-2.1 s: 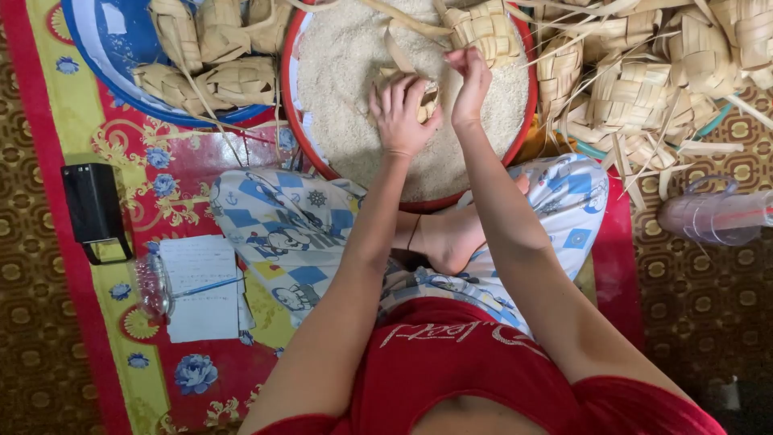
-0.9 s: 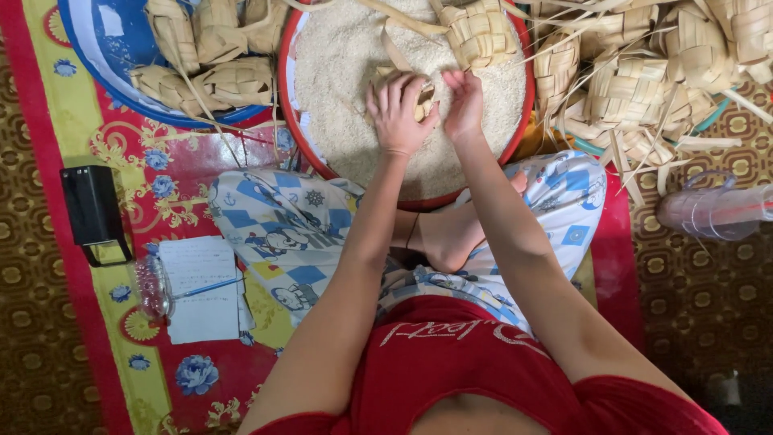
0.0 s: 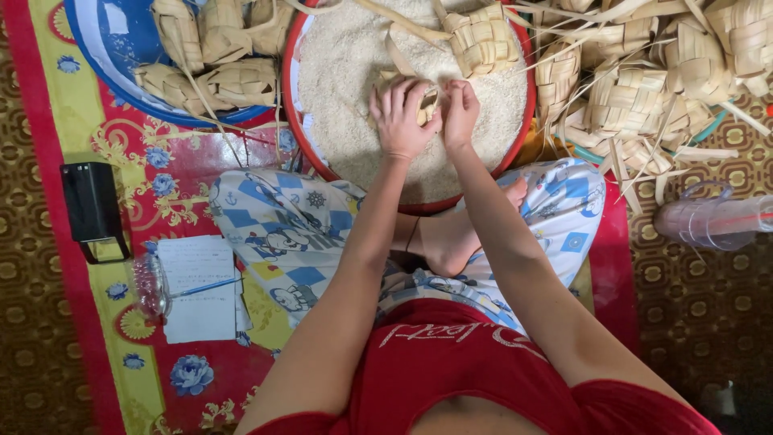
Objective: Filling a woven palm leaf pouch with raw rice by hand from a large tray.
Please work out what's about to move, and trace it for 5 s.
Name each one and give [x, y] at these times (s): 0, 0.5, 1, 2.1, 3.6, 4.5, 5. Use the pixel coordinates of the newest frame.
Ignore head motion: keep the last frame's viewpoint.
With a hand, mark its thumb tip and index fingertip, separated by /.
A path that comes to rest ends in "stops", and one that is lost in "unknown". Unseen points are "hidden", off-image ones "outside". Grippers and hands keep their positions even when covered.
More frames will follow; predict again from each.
right hand: [453, 82]/[446, 88] [464, 50]/[441, 65] [458, 78]/[452, 77] [461, 76]/[450, 75] [433, 59]/[420, 76] [468, 62]/[448, 71] [467, 77]/[461, 78]

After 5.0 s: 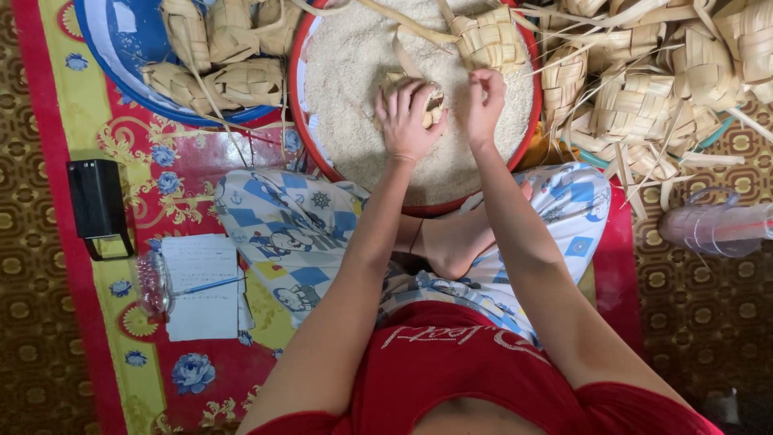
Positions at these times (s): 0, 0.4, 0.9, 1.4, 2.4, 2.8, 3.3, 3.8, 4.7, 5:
left hand: [443, 109]/[431, 86] [443, 109]/[431, 84] [439, 111]/[427, 89] [441, 114]/[430, 85] [442, 110]/[430, 84] [440, 109]/[429, 84] [443, 109]/[430, 85] [440, 111]/[427, 90] [419, 82]/[421, 68] [399, 78]/[394, 63]
right hand: [476, 77]/[470, 78] [482, 82]/[477, 79] [442, 62]/[427, 79] [457, 86]/[455, 78] [459, 85]/[456, 82] [471, 60]/[450, 69] [464, 85]/[459, 84] [446, 68]/[433, 79] [459, 88]/[455, 86] [460, 88]/[455, 86]

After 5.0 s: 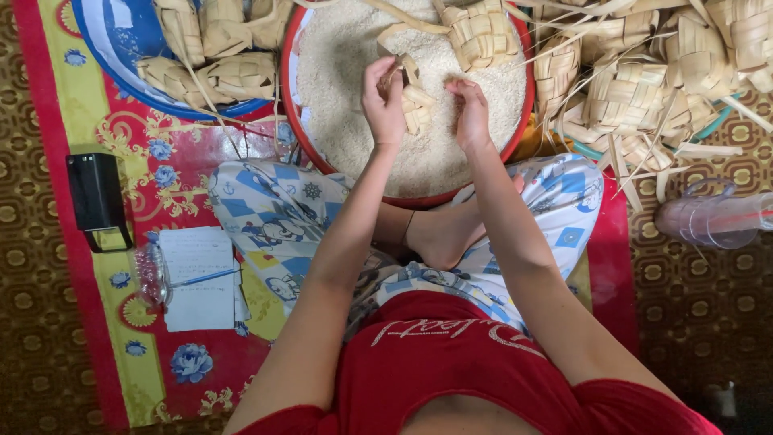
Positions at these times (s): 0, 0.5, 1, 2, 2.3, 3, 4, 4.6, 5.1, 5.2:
woven palm leaf pouch: [412, 100] [414, 102] [414, 104] [416, 107] [421, 107] [420, 107] [416, 105] [415, 116] [414, 120] [413, 122]
left hand: [397, 73]/[392, 57] [398, 84]/[409, 69] [400, 86]/[413, 85] [404, 73]/[413, 89] [416, 75]/[422, 81] [416, 14]/[445, 37] [360, 28]/[398, 4] [428, 86]/[420, 92] [431, 97]/[420, 102] [432, 97]/[424, 99]
right hand: [460, 82]/[454, 80] [459, 81]/[456, 82] [457, 81]/[455, 82] [460, 82]/[455, 84] [459, 83]/[456, 84] [424, 107]/[433, 61] [423, 106]/[436, 67] [435, 116]/[433, 108] [424, 145]/[420, 145] [424, 147]/[420, 144]

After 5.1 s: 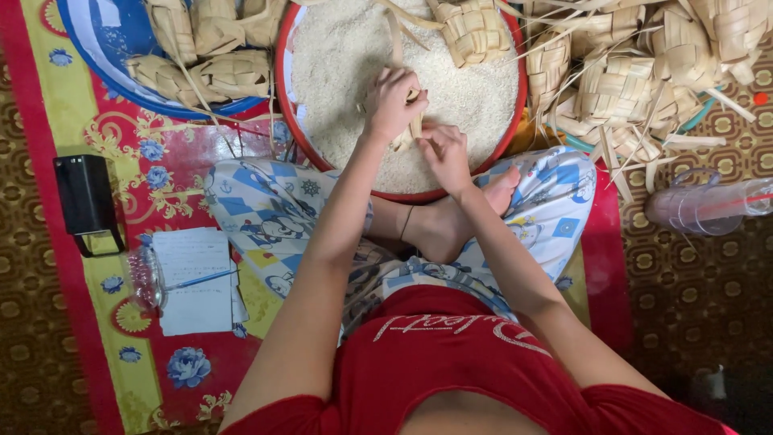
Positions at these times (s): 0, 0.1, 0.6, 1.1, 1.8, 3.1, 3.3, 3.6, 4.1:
woven palm leaf pouch: [407, 115] [407, 116] [410, 102] [409, 104] [408, 98] [403, 98] [403, 93] [407, 94] [410, 95]
left hand: [423, 92]/[413, 97] [425, 91]/[416, 93] [429, 96]/[415, 75] [428, 83]/[414, 71] [420, 88]/[421, 71] [429, 86]/[434, 83] [420, 88]/[430, 84] [443, 98]/[430, 83] [435, 105]/[431, 84]
right hand: [419, 139]/[414, 139] [418, 141]/[414, 139] [425, 131]/[428, 129] [428, 135]/[423, 131] [426, 101]/[430, 96] [451, 85]/[448, 82] [447, 81]/[445, 81] [477, 52]/[466, 63] [466, 55]/[446, 63]

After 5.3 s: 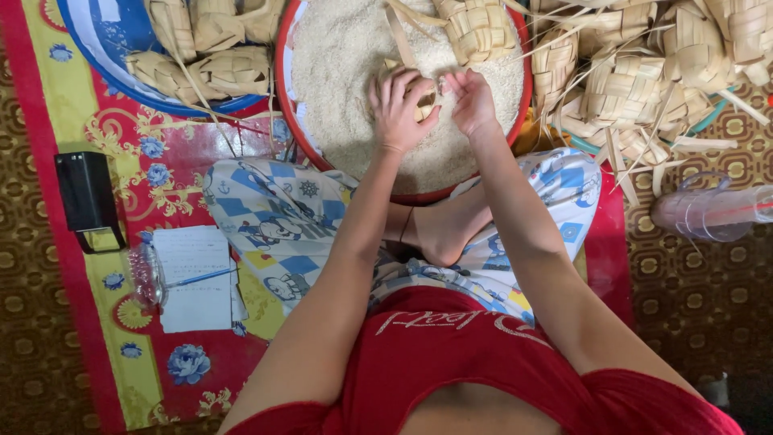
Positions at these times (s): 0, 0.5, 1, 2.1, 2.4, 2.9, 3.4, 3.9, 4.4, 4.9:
right hand: [464, 70]/[453, 66] [460, 51]/[445, 57] [486, 60]/[475, 68] [475, 59]/[464, 69] [460, 63]/[444, 73] [476, 65]/[470, 75] [472, 65]/[458, 72] [476, 57]/[465, 71] [456, 72]/[449, 79] [473, 53]/[455, 71]

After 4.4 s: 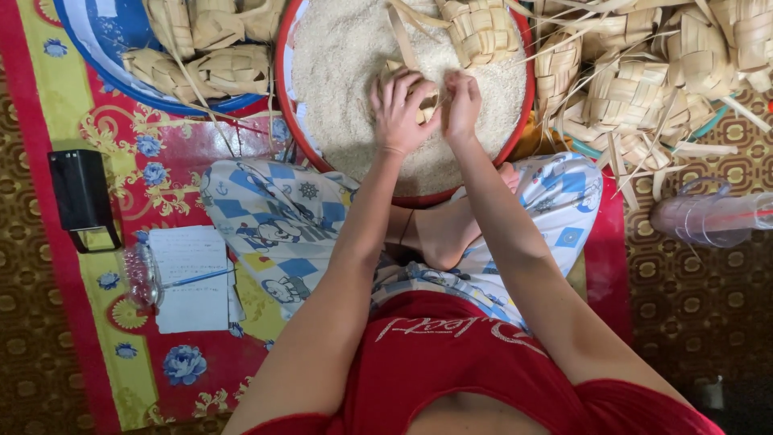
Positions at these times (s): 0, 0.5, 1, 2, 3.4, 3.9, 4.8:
left hand: [439, 106]/[432, 85] [440, 111]/[430, 84] [438, 105]/[431, 84] [436, 104]/[431, 86] [437, 107]/[427, 79] [429, 102]/[430, 82] [388, 82]/[396, 72]
right hand: [457, 71]/[451, 78] [476, 53]/[458, 72] [464, 74]/[448, 67] [466, 70]/[449, 71] [454, 56]/[430, 75] [469, 75]/[456, 76] [468, 83]/[460, 94]

